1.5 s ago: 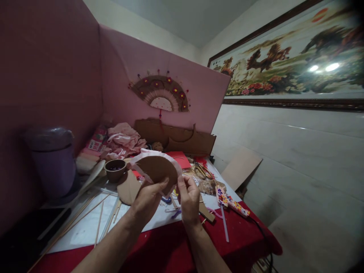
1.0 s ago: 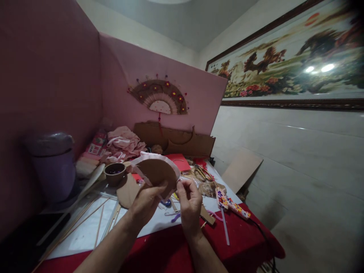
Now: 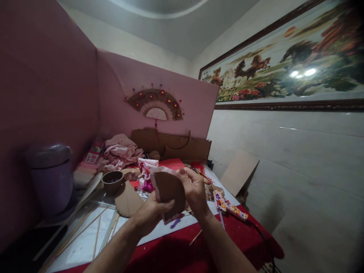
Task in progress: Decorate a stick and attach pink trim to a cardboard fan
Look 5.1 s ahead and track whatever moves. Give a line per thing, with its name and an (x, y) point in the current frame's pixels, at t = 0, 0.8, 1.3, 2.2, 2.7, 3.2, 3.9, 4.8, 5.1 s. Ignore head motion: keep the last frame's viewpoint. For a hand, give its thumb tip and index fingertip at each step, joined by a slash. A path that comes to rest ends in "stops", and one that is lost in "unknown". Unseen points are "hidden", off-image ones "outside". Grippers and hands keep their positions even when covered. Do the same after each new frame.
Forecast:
cardboard fan with pink trim: (169, 191) (171, 189) (172, 193) (158, 181) (187, 172) (189, 177) (174, 175) (169, 185) (170, 185)
floral hot glue gun: (224, 203) (224, 203) (224, 203) (224, 203) (222, 201) (241, 187) (244, 177) (203, 195) (202, 198)
left hand: (178, 203)/(179, 197) (175, 200)/(175, 192) (179, 203)/(181, 199) (168, 186)/(163, 172) (194, 174)/(193, 172) (198, 179)/(196, 177) (182, 178)/(181, 173) (178, 189)/(179, 184) (178, 189)/(178, 184)

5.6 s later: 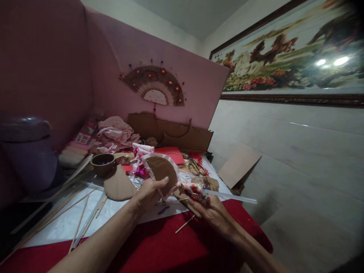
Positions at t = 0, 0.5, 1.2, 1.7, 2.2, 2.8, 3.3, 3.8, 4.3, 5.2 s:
cardboard fan with pink trim: (162, 174) (161, 173) (162, 175) (163, 175) (163, 174) (163, 175) (163, 177) (164, 177) (166, 179) (168, 182)
floral hot glue gun: (194, 191) (192, 192) (194, 191) (195, 189) (192, 193) (194, 190) (196, 191) (197, 189) (199, 188) (199, 186)
left hand: (171, 179)/(171, 174) (171, 179)/(171, 171) (172, 179)/(172, 170) (172, 179)/(171, 169) (171, 179)/(170, 171) (173, 179)/(172, 176) (172, 180)/(170, 178) (173, 181)/(173, 175) (174, 183)/(175, 172) (177, 188)/(178, 178)
right hand: (189, 201)/(181, 196) (189, 202)/(184, 200) (191, 198)/(181, 194) (193, 199)/(183, 195) (191, 202)/(183, 201) (191, 199)/(183, 190) (192, 201)/(186, 199) (194, 199)/(187, 199) (198, 198)/(188, 195) (199, 197)/(188, 191)

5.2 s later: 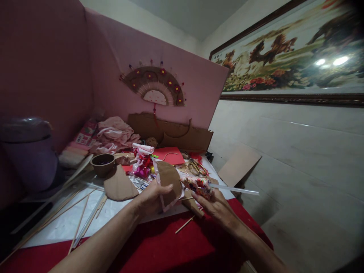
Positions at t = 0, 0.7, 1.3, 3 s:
floral hot glue gun: (199, 186) (200, 187) (199, 193) (203, 184)
right hand: (199, 197)/(188, 191) (196, 195)/(190, 191) (198, 202)/(194, 206) (202, 201)/(193, 193)

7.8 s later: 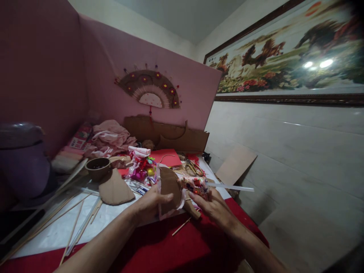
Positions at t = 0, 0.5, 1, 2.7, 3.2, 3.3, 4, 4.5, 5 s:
cardboard fan with pink trim: (169, 190) (170, 189) (170, 188) (169, 188) (169, 188) (169, 188) (168, 187) (166, 184) (155, 172)
floral hot glue gun: hidden hidden (197, 183) (196, 183) (198, 183) (200, 182) (221, 183) (213, 192) (213, 200)
left hand: (176, 198)/(180, 186) (176, 198)/(179, 185) (176, 196)/(179, 186) (175, 195)/(178, 183) (175, 195)/(178, 182) (175, 195)/(178, 183) (175, 192)/(177, 182) (174, 189)/(176, 181) unknown

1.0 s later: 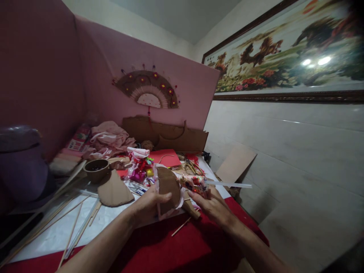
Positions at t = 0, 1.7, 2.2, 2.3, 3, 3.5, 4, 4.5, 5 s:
cardboard fan with pink trim: (168, 189) (168, 188) (168, 189) (168, 189) (167, 187) (165, 185) (153, 173) stops
floral hot glue gun: (195, 184) (194, 184) (197, 184) (198, 182) (220, 182) (212, 192) (210, 200) stops
right hand: (193, 193)/(187, 187) (192, 195)/(183, 191) (194, 193)/(184, 187) (194, 193)/(185, 186) (221, 189)/(218, 180) (217, 194)/(210, 185) (170, 188)/(171, 181) (165, 189)/(168, 182) (163, 188)/(167, 179)

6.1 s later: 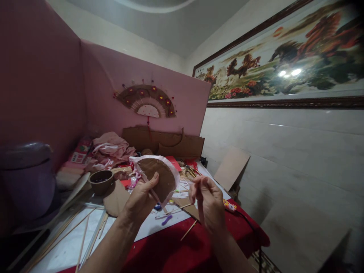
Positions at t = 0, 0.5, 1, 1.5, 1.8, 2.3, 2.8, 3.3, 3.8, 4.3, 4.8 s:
cardboard fan with pink trim: (158, 177) (157, 178) (159, 179) (159, 179) (160, 181) (158, 182) (162, 180) (162, 182) (161, 184) (165, 183) (165, 181)
left hand: (160, 174)/(160, 164) (159, 175)/(160, 167) (161, 176)/(162, 169) (161, 175)/(162, 167) (162, 177)/(165, 173) (162, 179)/(164, 175) (165, 179)/(166, 170) (167, 181)/(168, 174) (168, 183)/(171, 180) (170, 183)/(171, 175) (170, 183)/(170, 170)
right hand: (203, 179)/(195, 184) (184, 183)/(182, 186) (178, 186)/(175, 193) (177, 184)/(173, 194) (179, 183)/(174, 197) (175, 185)/(172, 196) (180, 180)/(177, 187) (180, 180)/(179, 193) (176, 185)/(176, 195) (182, 178)/(180, 184) (180, 188)/(179, 186)

